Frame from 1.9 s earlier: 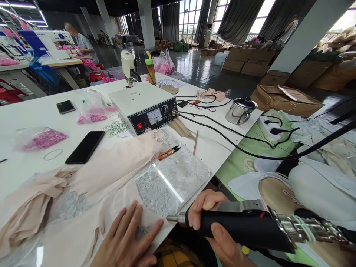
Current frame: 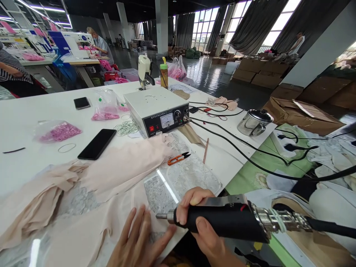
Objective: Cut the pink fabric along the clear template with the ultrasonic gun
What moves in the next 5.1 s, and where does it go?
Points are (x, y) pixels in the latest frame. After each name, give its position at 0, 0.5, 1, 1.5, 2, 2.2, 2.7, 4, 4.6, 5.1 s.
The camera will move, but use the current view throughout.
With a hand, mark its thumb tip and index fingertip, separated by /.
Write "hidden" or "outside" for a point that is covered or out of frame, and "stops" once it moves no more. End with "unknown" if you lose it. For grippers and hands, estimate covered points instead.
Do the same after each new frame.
black ultrasonic cutting gun: (222, 220) (216, 218) (237, 220) (259, 232) (266, 238) (270, 243) (273, 241) (243, 221) (212, 210) (214, 210)
left hand: (168, 262)/(176, 226) (167, 261)/(174, 227) (173, 266)/(176, 226) (168, 259)/(176, 225) (165, 257)/(175, 227) (163, 257)/(173, 226) (164, 255)/(173, 225) (166, 257)/(175, 225) (165, 252)/(173, 225) (164, 254)/(173, 226)
right hand: (200, 217)/(192, 205) (190, 219)/(187, 207) (219, 217)/(210, 206) (237, 228)/(226, 216) (239, 233)/(228, 219) (240, 237)/(229, 222) (238, 237)/(230, 224) (212, 216)/(206, 208) (185, 210)/(185, 198) (188, 209)/(186, 201)

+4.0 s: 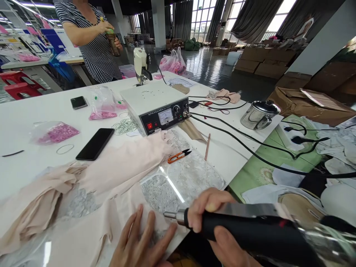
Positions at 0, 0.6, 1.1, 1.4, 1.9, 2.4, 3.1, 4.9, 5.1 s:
black ultrasonic cutting gun: (250, 231) (214, 215) (217, 215) (230, 221) (225, 220) (242, 222) (260, 225) (278, 244) (287, 252)
left hand: (168, 257)/(176, 226) (167, 253)/(174, 226) (166, 254)/(174, 227) (167, 254)/(174, 226) (167, 256)/(175, 227) (175, 261)/(175, 225) (174, 261)/(178, 227) (163, 247)/(166, 226) (165, 245)/(170, 227)
right hand: (215, 223)/(207, 213) (184, 215)/(184, 201) (187, 214)/(186, 204) (202, 220)/(198, 206) (193, 221)/(193, 209) (216, 222)/(210, 210) (235, 222)/(224, 212) (248, 237)/(233, 220) (252, 244)/(238, 227)

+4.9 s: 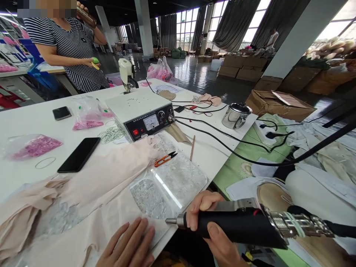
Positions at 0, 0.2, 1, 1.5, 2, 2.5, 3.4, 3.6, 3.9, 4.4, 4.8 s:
black ultrasonic cutting gun: (235, 225) (240, 230) (245, 236) (237, 227) (229, 221) (229, 217) (228, 214) (226, 213) (223, 202) (217, 207) (217, 207)
left hand: (148, 251)/(153, 230) (150, 248)/(156, 230) (158, 248)/(162, 224) (156, 253)/(159, 229) (147, 224)/(152, 222) (151, 214)/(154, 224) (153, 213)/(153, 223) (152, 214)/(153, 224) (148, 216)/(150, 224) (144, 224)/(148, 225) (137, 241)/(143, 240)
right hand: (212, 223)/(203, 211) (215, 228)/(206, 215) (213, 234)/(206, 221) (211, 227)/(203, 212) (205, 220)/(198, 206) (207, 217)/(200, 204) (206, 214)/(198, 201) (204, 211)/(198, 198) (205, 206)/(199, 183) (175, 229)/(171, 218) (165, 243)/(163, 250)

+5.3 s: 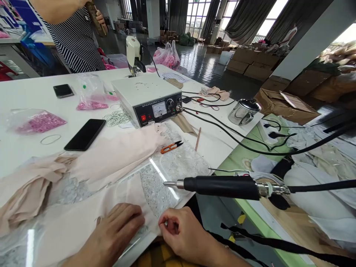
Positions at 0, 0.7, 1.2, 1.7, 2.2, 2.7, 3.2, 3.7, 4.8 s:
pale pink fabric piece: (95, 217) (98, 218) (97, 220) (93, 224) (93, 222) (92, 224) (92, 224) (91, 223) (105, 209)
left hand: (136, 227)/(145, 225) (138, 242)/(153, 231) (132, 254)/(150, 237) (139, 244)/(147, 244) (143, 236)/(151, 237) (143, 233)/(149, 241) (141, 229)/(143, 247) (142, 228)/(142, 246) (135, 213)/(151, 209)
right hand: (162, 228)/(159, 233) (160, 230)/(155, 233) (153, 233)/(152, 239) (150, 234)/(152, 236) (147, 237)/(148, 244) (148, 234)/(148, 241) (151, 235)/(150, 240) (150, 234)/(150, 238) (177, 218)/(169, 221)

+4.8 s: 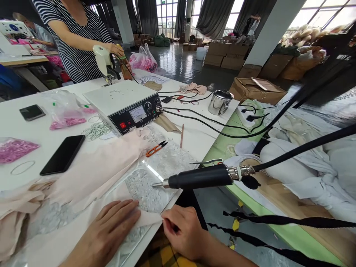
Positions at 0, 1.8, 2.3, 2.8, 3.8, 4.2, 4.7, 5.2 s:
left hand: (124, 225)/(142, 216) (137, 234)/(150, 210) (140, 225)/(150, 207) (137, 225)/(151, 212) (136, 229)/(149, 214) (138, 224)/(146, 209) (140, 202)/(145, 205) (141, 201)/(146, 207)
right hand: (168, 219)/(161, 223) (164, 211)/(155, 204) (164, 209)/(155, 203) (161, 204)/(155, 205) (158, 201)/(154, 206) (155, 200)/(153, 206) (156, 202)/(155, 208) (154, 204)/(154, 209)

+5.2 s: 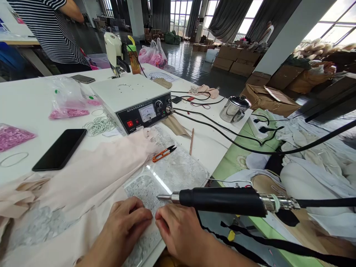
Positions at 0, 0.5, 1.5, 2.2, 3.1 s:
left hand: (145, 214)/(149, 220) (148, 214)/(149, 223) (144, 219)/(147, 219) (140, 221)/(149, 220) (135, 223)/(154, 220)

